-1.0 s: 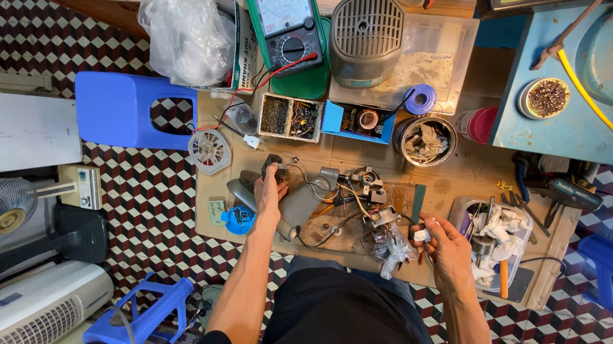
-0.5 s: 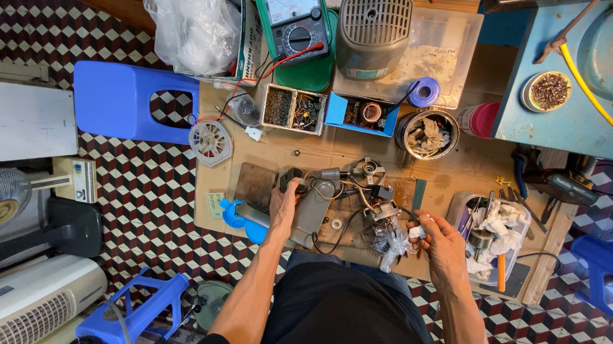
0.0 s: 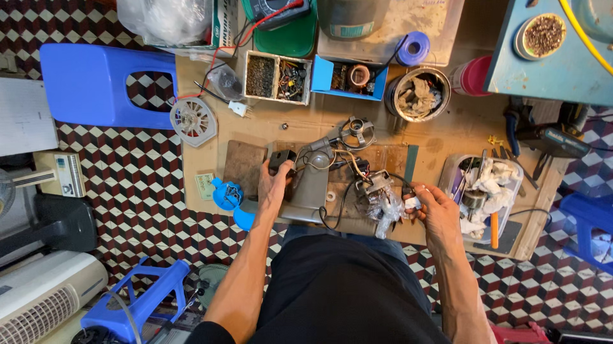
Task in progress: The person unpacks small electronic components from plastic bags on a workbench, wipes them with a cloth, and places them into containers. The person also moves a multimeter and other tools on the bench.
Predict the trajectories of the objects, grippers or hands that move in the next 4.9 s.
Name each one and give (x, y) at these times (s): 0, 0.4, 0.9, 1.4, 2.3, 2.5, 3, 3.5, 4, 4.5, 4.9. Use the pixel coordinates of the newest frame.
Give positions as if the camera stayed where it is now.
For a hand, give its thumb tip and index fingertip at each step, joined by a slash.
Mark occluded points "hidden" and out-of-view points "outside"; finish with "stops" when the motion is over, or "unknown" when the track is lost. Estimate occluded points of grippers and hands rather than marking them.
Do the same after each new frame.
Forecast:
grey fan stand with metal bracket: (308, 186) (321, 190) (321, 190) (321, 190) (320, 197) (316, 191) (313, 181) (320, 196) stops
fan motor with plastic wrap: (380, 198) (380, 198) (379, 201) (362, 208) (369, 217) stops
tin can of rags: (420, 96) (420, 96) (420, 96) (420, 96) (420, 96) (420, 96) (420, 96) (443, 127) (456, 136) (454, 148) (451, 175)
small white tissue wad: (412, 203) (416, 221) (410, 233) (408, 231) (405, 227) (421, 217) (436, 166) (449, 166) (462, 167) (451, 177) (450, 182)
stained crumpled rag: (418, 97) (418, 97) (418, 97) (418, 97) (418, 97) (418, 97) (418, 97) (454, 134) (456, 137) (453, 147) (468, 160)
left hand: (288, 163)/(273, 159) (287, 180)/(262, 155) (331, 184)/(325, 162) (354, 208)/(357, 193) (360, 161)/(353, 113) (358, 154)/(354, 118) (346, 132)/(332, 110) (330, 122)/(323, 112) (339, 106)/(325, 108) (425, 158)/(430, 146) (410, 168)/(423, 163)
right hand: (420, 188)/(412, 185) (422, 206)/(414, 202) (391, 225)/(411, 213) (354, 227)/(369, 222) (391, 222)/(416, 202) (408, 210)/(427, 193) (426, 151)/(428, 146) (442, 151)/(441, 149) (456, 150)/(463, 144) (447, 159)/(461, 153) (433, 177)/(450, 169)

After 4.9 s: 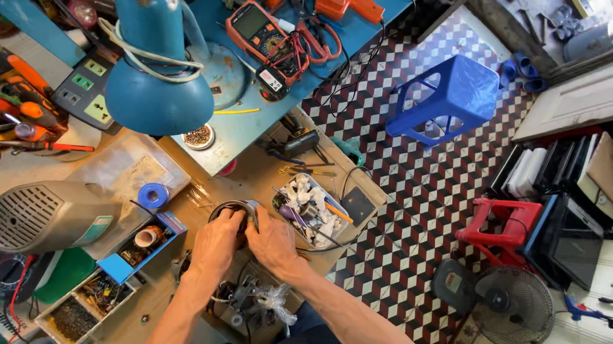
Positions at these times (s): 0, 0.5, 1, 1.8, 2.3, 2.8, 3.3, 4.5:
tin can of rags: (235, 218) (243, 205) (234, 209) (213, 211) (202, 205) stops
small white tissue wad: (266, 211) (270, 214) hidden hidden (308, 255) (257, 251) (289, 269) hidden
stained crumpled rag: (232, 202) (239, 204) (199, 209) (216, 210) (201, 206) stops
crumpled white cloth: (305, 189) (305, 189) (305, 189) (305, 189) (305, 189) (305, 189) (275, 175) (305, 238)
left hand: (235, 231)/(238, 219) (233, 217)/(227, 210) (199, 216)/(197, 217) (213, 231)/(214, 211) (236, 237)/(232, 214) (262, 248)/(260, 236) (292, 266)/(289, 251) (280, 232)/(295, 223)
right hand: (248, 222)/(256, 206) (259, 208)/(265, 198) (253, 209)/(256, 199) (234, 216)/(238, 208) (311, 247)/(302, 238) (309, 205)/(298, 187) (290, 177)/(278, 177) (287, 174)/(283, 171)

